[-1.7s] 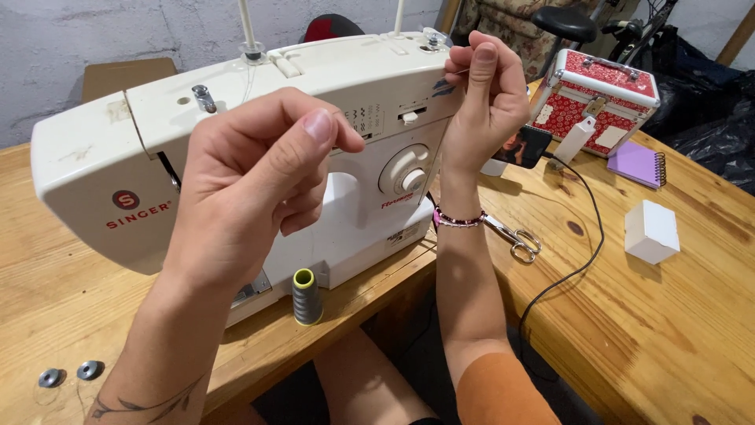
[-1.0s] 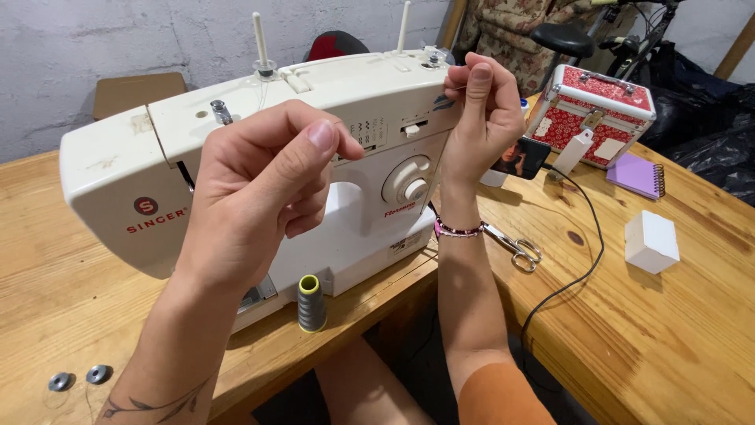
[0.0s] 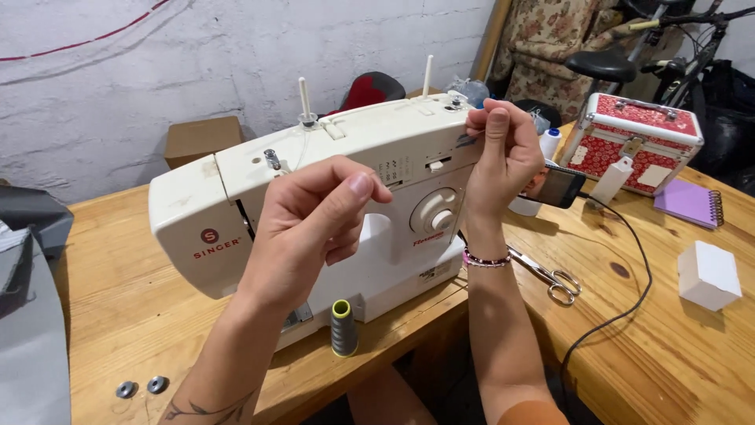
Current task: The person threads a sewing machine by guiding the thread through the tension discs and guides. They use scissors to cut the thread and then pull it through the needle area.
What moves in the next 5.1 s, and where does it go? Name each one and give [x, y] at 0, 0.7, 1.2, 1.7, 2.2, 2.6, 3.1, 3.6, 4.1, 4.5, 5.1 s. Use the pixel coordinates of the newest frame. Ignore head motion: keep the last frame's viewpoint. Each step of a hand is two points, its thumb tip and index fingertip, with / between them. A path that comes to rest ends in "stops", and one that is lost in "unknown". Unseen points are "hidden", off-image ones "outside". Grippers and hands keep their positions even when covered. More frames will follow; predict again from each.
right hand: [502, 111]/[487, 105] [501, 111]/[487, 103] [501, 112]/[486, 104] [500, 112]/[485, 104] [500, 113]/[484, 105] [499, 113]/[485, 105] [499, 113]/[484, 106] [499, 113]/[485, 105] [495, 109]/[482, 104] [493, 102]/[479, 101] [491, 97]/[475, 99]

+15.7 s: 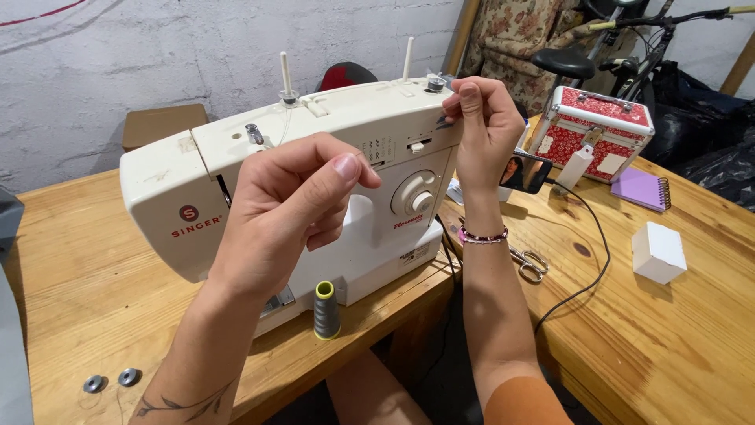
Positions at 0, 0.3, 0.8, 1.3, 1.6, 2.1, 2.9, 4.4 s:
gray sewing thread: [408, 128] [408, 128] [407, 127] [407, 128] [408, 127] [408, 128] [409, 128] [444, 271]
left hand: [350, 164]/[371, 188] [349, 164]/[371, 188] [350, 163]/[369, 189] [348, 164]/[370, 188] [347, 165]/[370, 188] [349, 166]/[370, 189] [352, 164]/[371, 189] [447, 283]/[438, 285]
right hand: [471, 86]/[453, 88] [470, 85]/[453, 87] [470, 85]/[453, 86] [470, 84]/[454, 87] [470, 85]/[453, 87] [472, 85]/[456, 86] [474, 84]/[457, 85] [472, 198]/[523, 182]

